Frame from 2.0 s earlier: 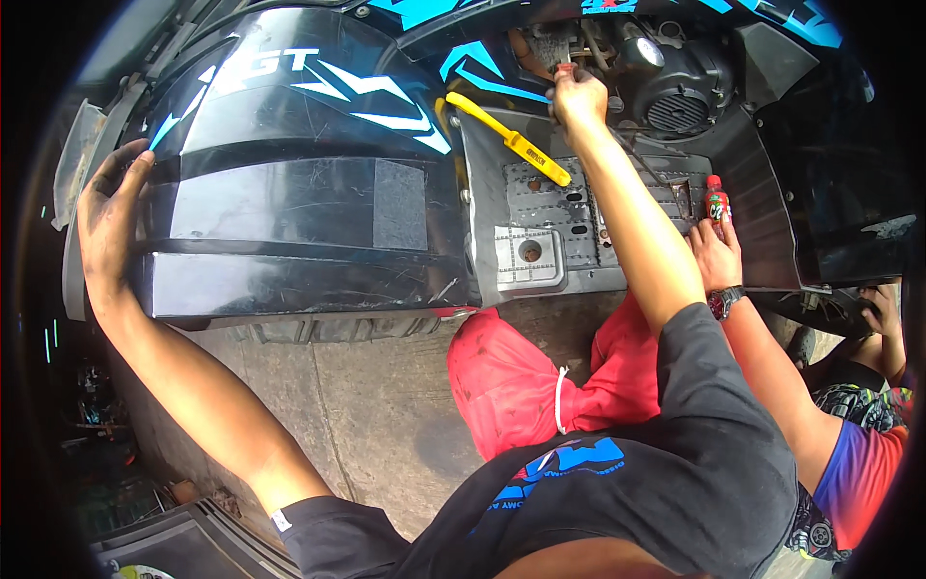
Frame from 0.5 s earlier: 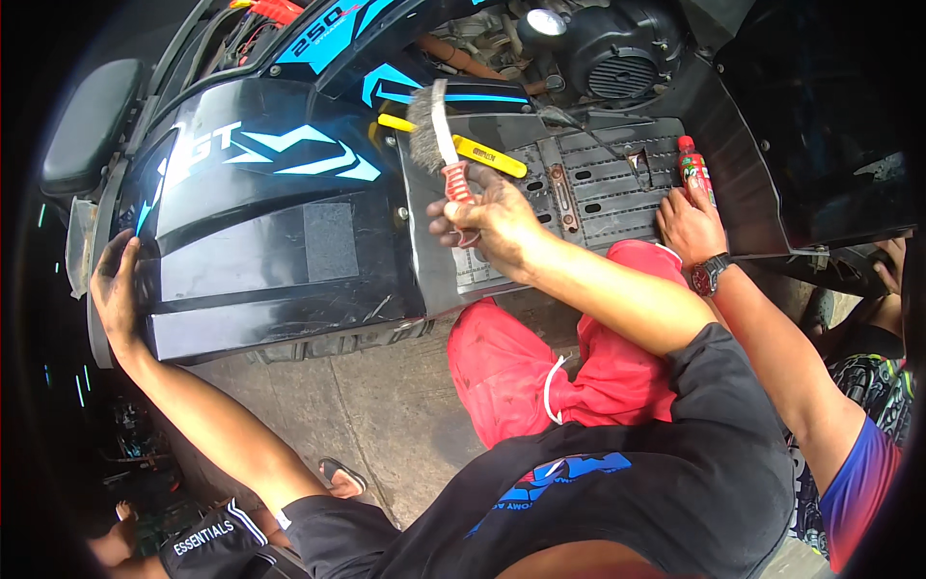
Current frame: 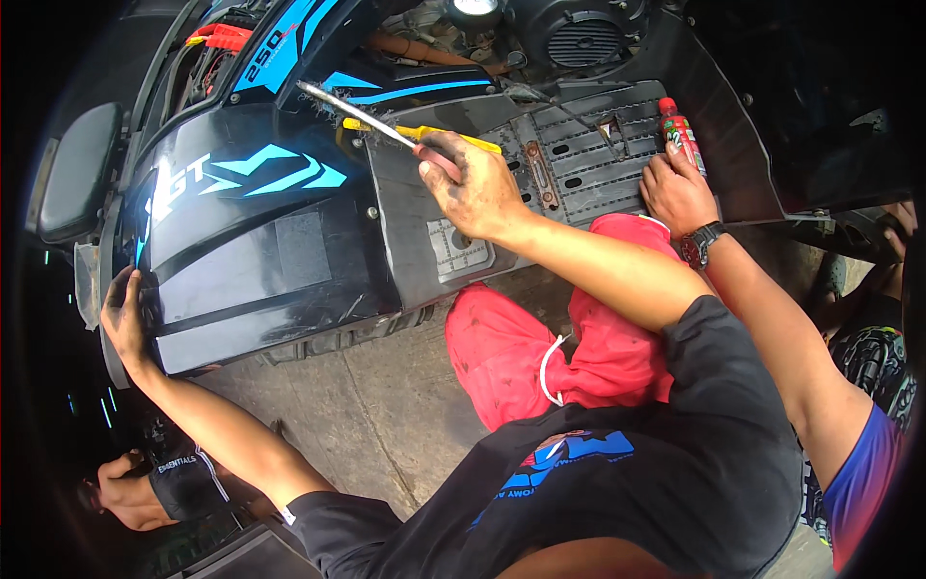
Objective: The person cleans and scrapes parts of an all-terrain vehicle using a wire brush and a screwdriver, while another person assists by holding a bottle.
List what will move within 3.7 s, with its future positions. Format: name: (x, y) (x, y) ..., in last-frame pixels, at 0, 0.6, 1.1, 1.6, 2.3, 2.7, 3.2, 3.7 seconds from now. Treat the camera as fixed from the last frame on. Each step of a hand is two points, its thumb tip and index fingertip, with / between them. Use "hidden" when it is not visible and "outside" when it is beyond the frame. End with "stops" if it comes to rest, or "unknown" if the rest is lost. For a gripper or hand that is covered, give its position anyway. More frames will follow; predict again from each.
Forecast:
red-handled wire brush: (383, 130) (487, 146) (529, 82) (531, 63) (526, 53) (530, 50) (510, 48) (470, 52)
right hand: (423, 171)/(424, 147) (533, 191)/(536, 162) (534, 101)/(534, 86) (535, 80)/(549, 74) (514, 80)/(521, 76) (520, 76)/(529, 75) (498, 49)/(520, 49) (504, 65)/(518, 48)

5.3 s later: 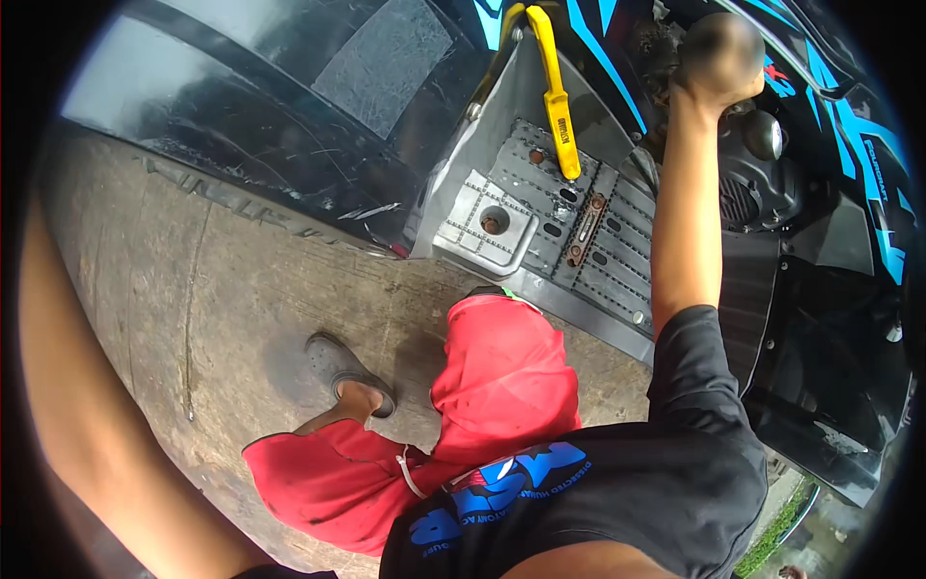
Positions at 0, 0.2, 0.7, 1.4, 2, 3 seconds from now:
red-handled wire brush: hidden hidden hidden (642, 36) hidden (674, 35)
right hand: (725, 24)/(713, 17) (706, 19)/(680, 18) outside outside/(634, 26) (612, 0)/(618, 30) outside/(638, 10)

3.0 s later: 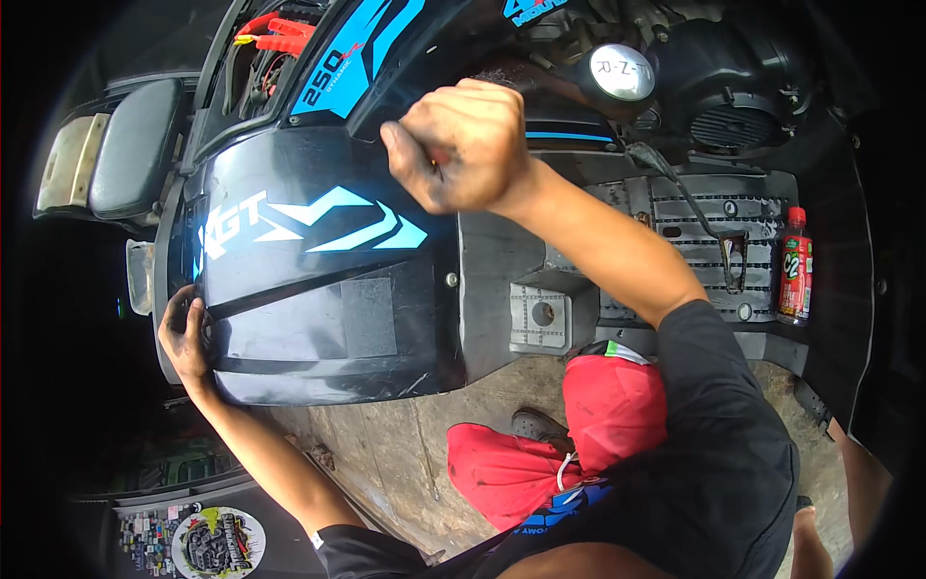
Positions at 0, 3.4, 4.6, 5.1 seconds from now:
red-handled wire brush: (470, 104) (523, 391) (520, 399) (555, 361)
left hand: (196, 299)/(194, 287) (201, 267)/(201, 255) unknown
right hand: (391, 134)/(421, 147) (540, 431)/(551, 413) (505, 418)/(509, 399) (547, 378)/(559, 363)

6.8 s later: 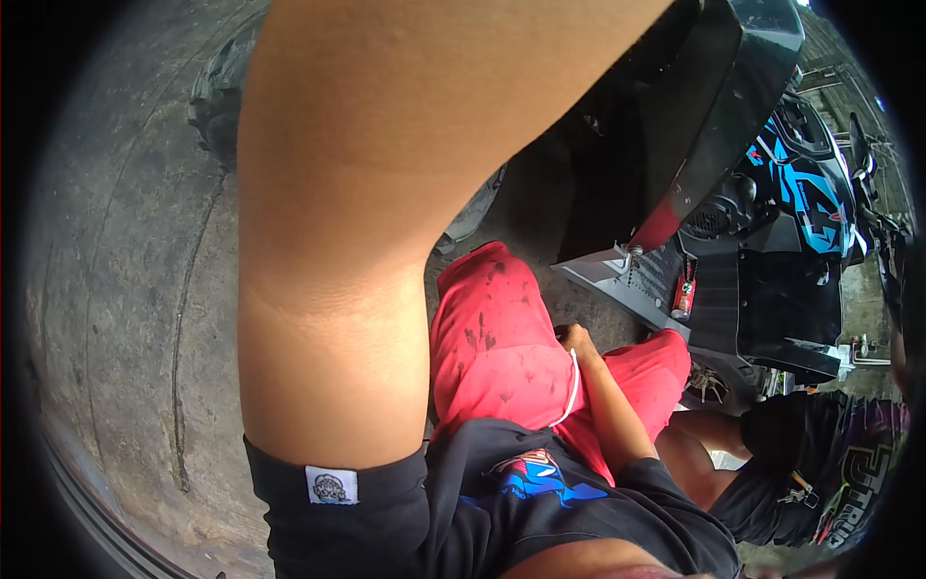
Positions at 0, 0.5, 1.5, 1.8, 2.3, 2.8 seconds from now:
red-handled wire brush: hidden hidden (538, 263) (660, 301) (700, 232) (671, 208)
right hand: (552, 339)/(552, 331) (553, 361)/(553, 365) (557, 320)/(576, 302) (656, 356)/(672, 343) (702, 270)/(703, 254) (669, 219)/(668, 211)

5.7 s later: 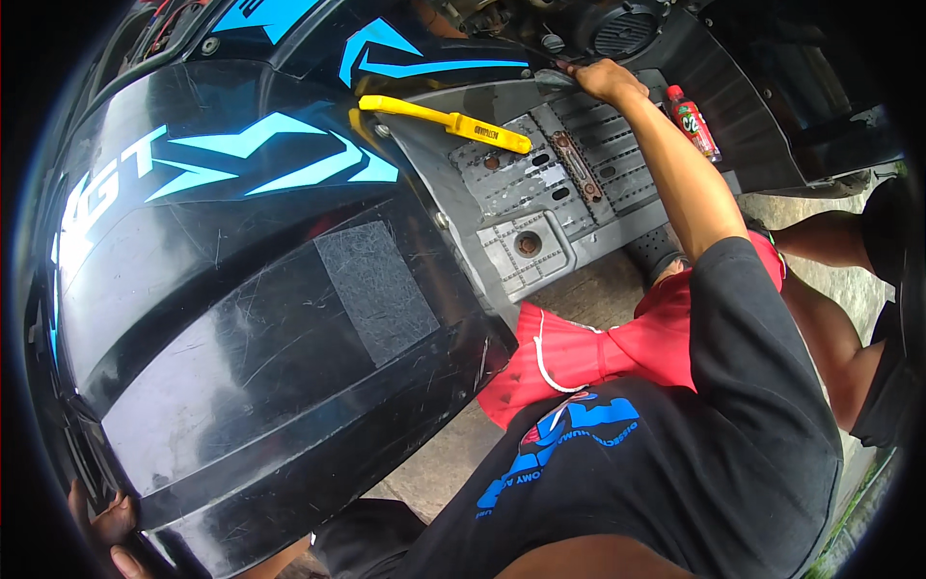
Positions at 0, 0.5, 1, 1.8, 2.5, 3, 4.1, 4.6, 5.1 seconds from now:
red-handled wire brush: (566, 67) (569, 63) (571, 65) (588, 67) (613, 58) (707, 143) (713, 114) (843, 153) (872, 311)
right hand: (565, 67)/(597, 77) (567, 60)/(599, 69) (568, 64)/(600, 71) (590, 66)/(619, 72) (621, 52)/(652, 62) (760, 191)/(736, 211) (718, 158)/(710, 160) (832, 197)/(813, 178) (846, 346)/(843, 320)

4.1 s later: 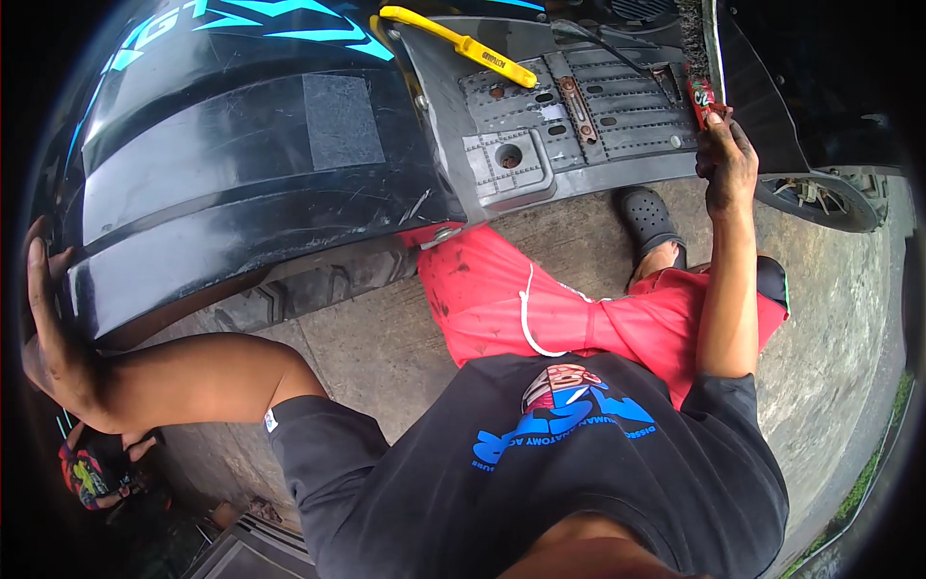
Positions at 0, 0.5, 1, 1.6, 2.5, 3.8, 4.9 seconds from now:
red-handled wire brush: (710, 72) (836, 112) (868, 296) (724, 228) (789, 273) (787, 195) (664, 1)
right hand: (711, 113)/(705, 118) (825, 154)/(806, 138) (837, 330)/(836, 304) (718, 288)/(717, 274) (791, 319)/(779, 310) (788, 237)/(788, 218) (676, 2)/(664, 1)

